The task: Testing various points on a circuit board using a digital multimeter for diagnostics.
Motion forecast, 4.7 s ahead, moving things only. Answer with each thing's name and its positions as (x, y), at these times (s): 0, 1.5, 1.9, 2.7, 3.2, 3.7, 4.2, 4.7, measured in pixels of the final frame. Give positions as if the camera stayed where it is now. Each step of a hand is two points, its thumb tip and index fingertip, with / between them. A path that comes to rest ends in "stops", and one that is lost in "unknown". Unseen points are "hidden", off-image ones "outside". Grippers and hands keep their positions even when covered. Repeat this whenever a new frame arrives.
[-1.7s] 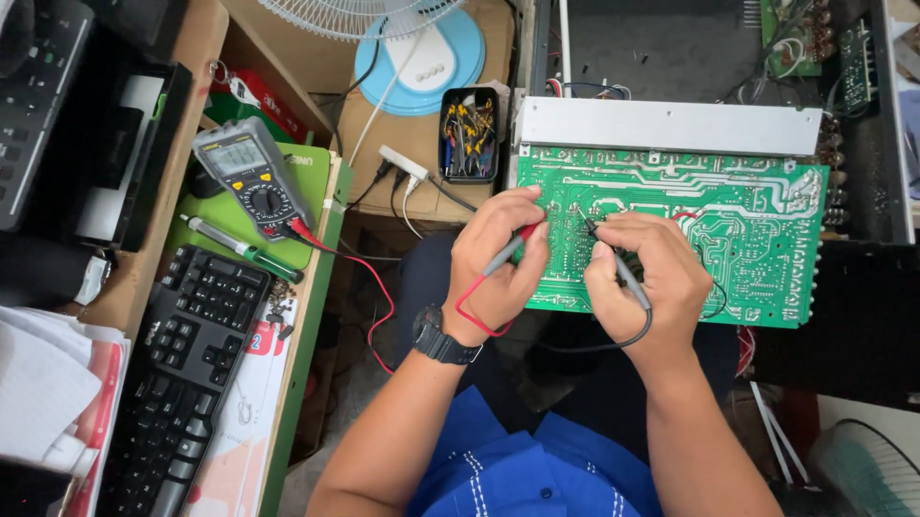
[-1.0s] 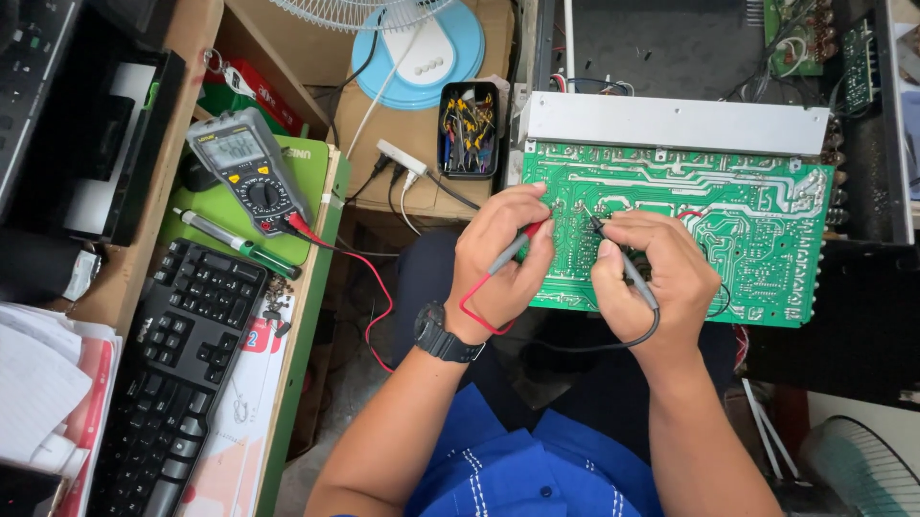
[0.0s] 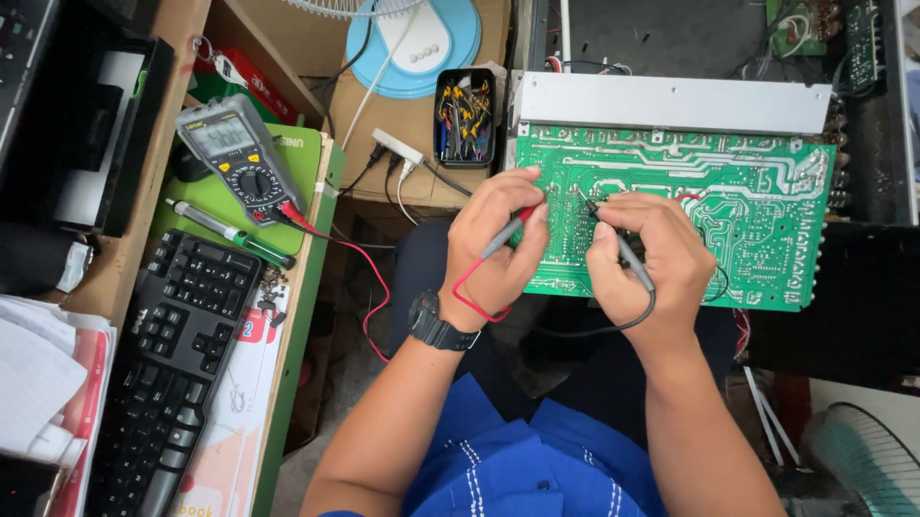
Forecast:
red multimeter probe: (506, 233) (459, 216) (465, 234) (480, 229) (474, 220) (475, 220) (483, 219) (486, 221)
black multimeter probe: (624, 248) (624, 241) (616, 235) (646, 221) (658, 172) (636, 179) stops
green circuit board with aluminium heatsink: (671, 197) (672, 188) (653, 184) (659, 187) (673, 189) stops
left hand: (544, 205)/(543, 201) (472, 188)/(484, 165) (509, 214)/(522, 186) (517, 217)/(519, 187) (515, 218)/(526, 210) (515, 214)/(528, 203) (519, 215)/(531, 202) (519, 214)/(525, 219)
right hand: (611, 220)/(604, 216) (608, 196)/(602, 193) (598, 196)/(591, 189) (612, 208)/(610, 183) (608, 167)/(612, 164) (604, 178)/(604, 179) (595, 182)/(605, 186) (594, 182)/(601, 185)

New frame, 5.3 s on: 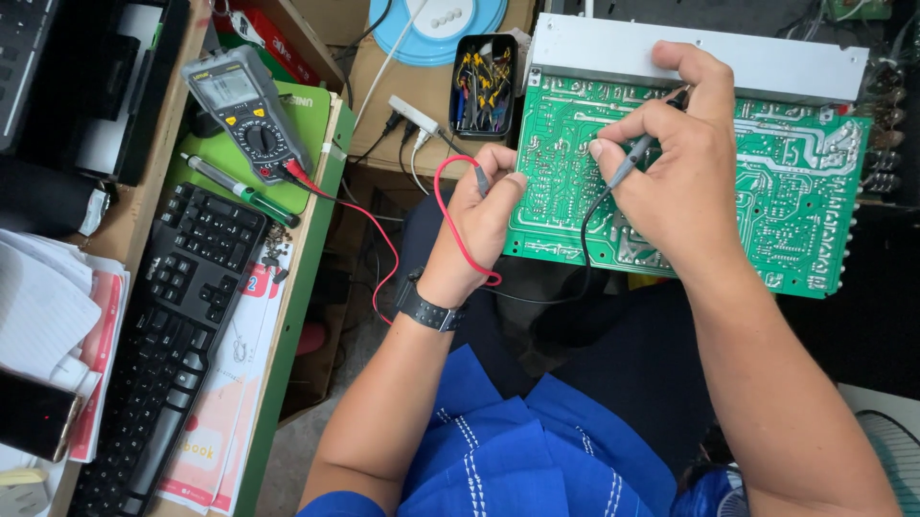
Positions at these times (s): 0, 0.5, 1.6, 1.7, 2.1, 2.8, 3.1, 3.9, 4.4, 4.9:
red multimeter probe: (483, 181) (482, 180) (487, 177) (488, 177) (487, 178) (486, 177) (484, 179) (498, 168) (522, 176) (525, 176)
black multimeter probe: (640, 146) (648, 146) (634, 171) (634, 171) (635, 170) (652, 180) (679, 170) (684, 166) (682, 173) (677, 175)
left hand: (518, 178)/(522, 184) (517, 178)/(523, 183) (521, 174)/(520, 185) (522, 174)/(519, 185) (521, 175)/(520, 186) (521, 175)/(518, 186) (520, 174)/(519, 187) (540, 158)/(530, 145) (558, 163)/(550, 165) (558, 165)/(551, 166)
right hand: (596, 145)/(603, 144) (600, 141)/(607, 133) (597, 133)/(601, 140) (592, 136)/(602, 140) (595, 134)/(598, 140) (628, 145)/(594, 147) (635, 135)/(616, 124) (628, 152)/(614, 135) (640, 152)/(634, 137) (630, 155)/(625, 145)

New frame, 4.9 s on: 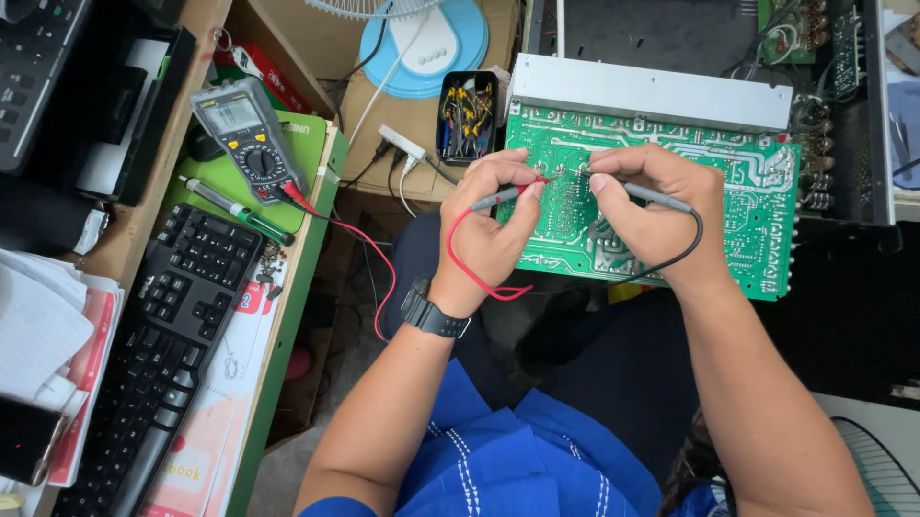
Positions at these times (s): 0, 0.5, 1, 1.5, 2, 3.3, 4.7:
black multimeter probe: (643, 192) (640, 190) (641, 190) (640, 191) (639, 191) (628, 209) (629, 206)

